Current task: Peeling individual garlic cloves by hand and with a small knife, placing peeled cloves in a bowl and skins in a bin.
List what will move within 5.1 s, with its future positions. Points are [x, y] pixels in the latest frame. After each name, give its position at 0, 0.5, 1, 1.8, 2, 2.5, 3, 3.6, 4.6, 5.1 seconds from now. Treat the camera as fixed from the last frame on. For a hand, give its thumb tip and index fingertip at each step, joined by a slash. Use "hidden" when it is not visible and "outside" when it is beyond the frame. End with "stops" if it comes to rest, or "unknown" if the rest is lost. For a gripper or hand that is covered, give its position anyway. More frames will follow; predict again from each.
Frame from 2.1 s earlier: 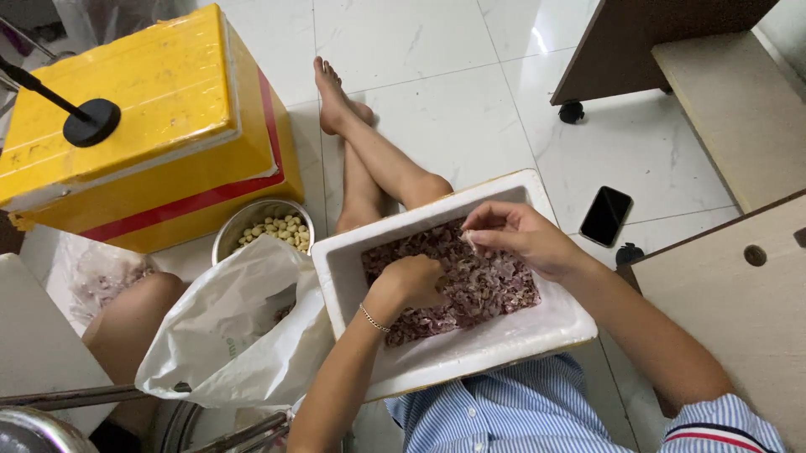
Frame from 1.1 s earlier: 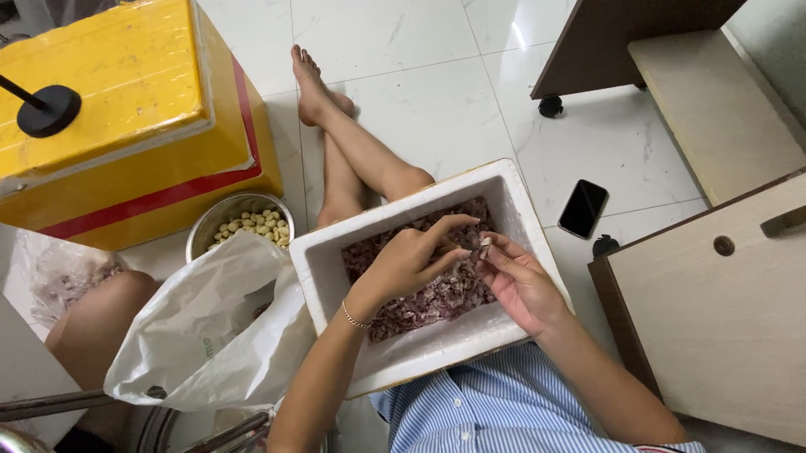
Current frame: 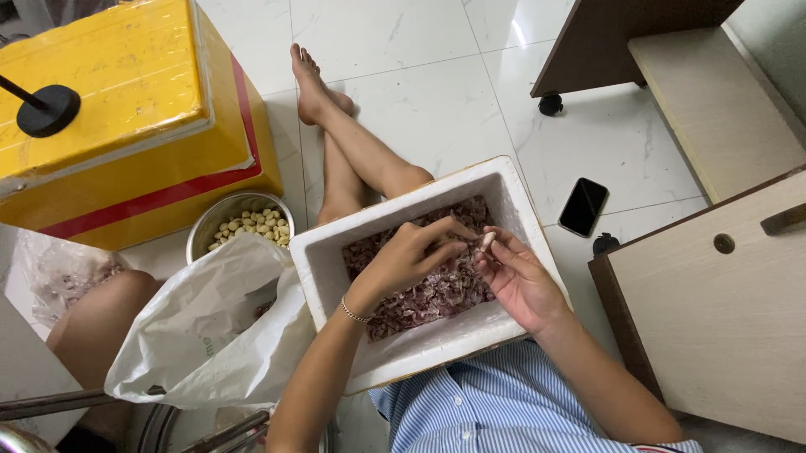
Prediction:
left hand: [465, 246]/[474, 240] [468, 256]/[480, 232] [468, 254]/[487, 238] [471, 253]/[492, 239] [471, 251]/[489, 239] [459, 235]/[475, 222] [436, 236]/[444, 229] [445, 229]/[450, 223] [467, 245]/[482, 228] [461, 237]/[478, 222]

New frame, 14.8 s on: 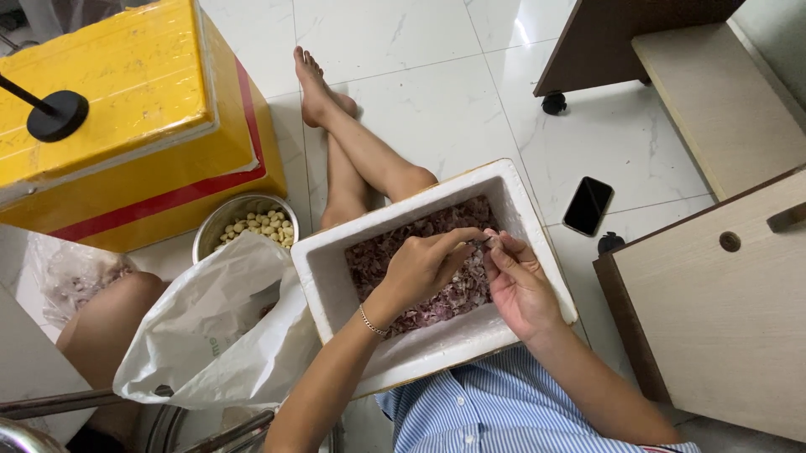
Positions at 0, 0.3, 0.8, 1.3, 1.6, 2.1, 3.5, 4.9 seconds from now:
left hand: [470, 248]/[484, 232] [473, 252]/[481, 229] [472, 250]/[484, 232] [471, 251]/[479, 247] [469, 247]/[478, 245] [463, 247]/[469, 245] [469, 249]/[475, 225] [469, 246]/[480, 238]

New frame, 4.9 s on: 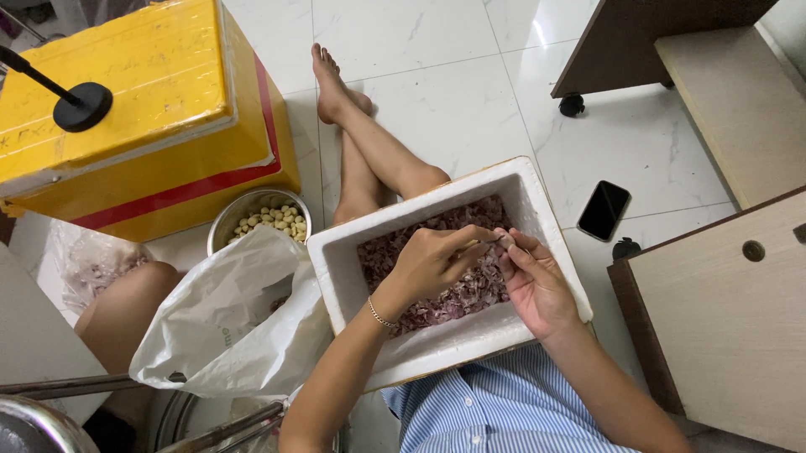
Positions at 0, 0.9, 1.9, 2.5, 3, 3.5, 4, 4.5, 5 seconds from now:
garlic clove: [505, 239] [505, 239] [506, 243] [504, 242] [504, 241] [502, 240] [502, 240] [501, 239] [478, 235]
small wooden-handled knife: [477, 245] [478, 247] [472, 250] [476, 247] [476, 244] [476, 243] [477, 246] [476, 239] [458, 230]
left hand: [485, 246]/[496, 238] [485, 248]/[493, 251] [487, 251]/[498, 235] [485, 247]/[492, 246] [485, 246]/[489, 245] [484, 244]/[491, 240] [483, 248]/[487, 243] [486, 240]/[495, 234] [482, 232]/[476, 220]
right hand: [515, 249]/[511, 231] [517, 248]/[513, 230] [519, 248]/[513, 230] [516, 250]/[511, 235] [516, 249]/[511, 233] [515, 248]/[509, 232] [517, 247]/[511, 231] [516, 244]/[509, 230] [496, 252]/[493, 235]

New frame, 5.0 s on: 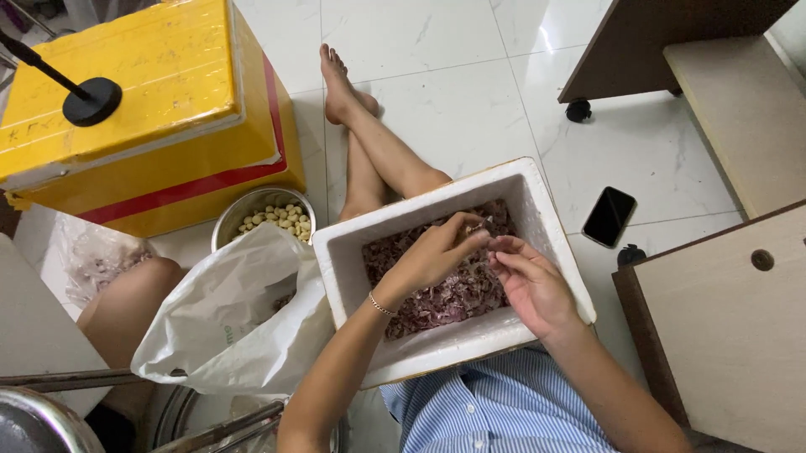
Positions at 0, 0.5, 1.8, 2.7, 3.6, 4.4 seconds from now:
garlic clove: [485, 238] hidden [492, 208] [493, 214] [475, 212] [473, 216]
small wooden-handled knife: [465, 233] [439, 219] [505, 231] [517, 234] [496, 235] [494, 234]
left hand: [490, 234]/[483, 222] [453, 232]/[428, 243] [487, 210]/[503, 192] [484, 219]/[492, 204] [477, 222]/[480, 198] [481, 226]/[477, 202]
right hand: [502, 255]/[499, 238] [491, 229]/[483, 219] [501, 233]/[491, 218] [521, 227]/[504, 213] [508, 248]/[495, 217] [504, 245]/[483, 217]

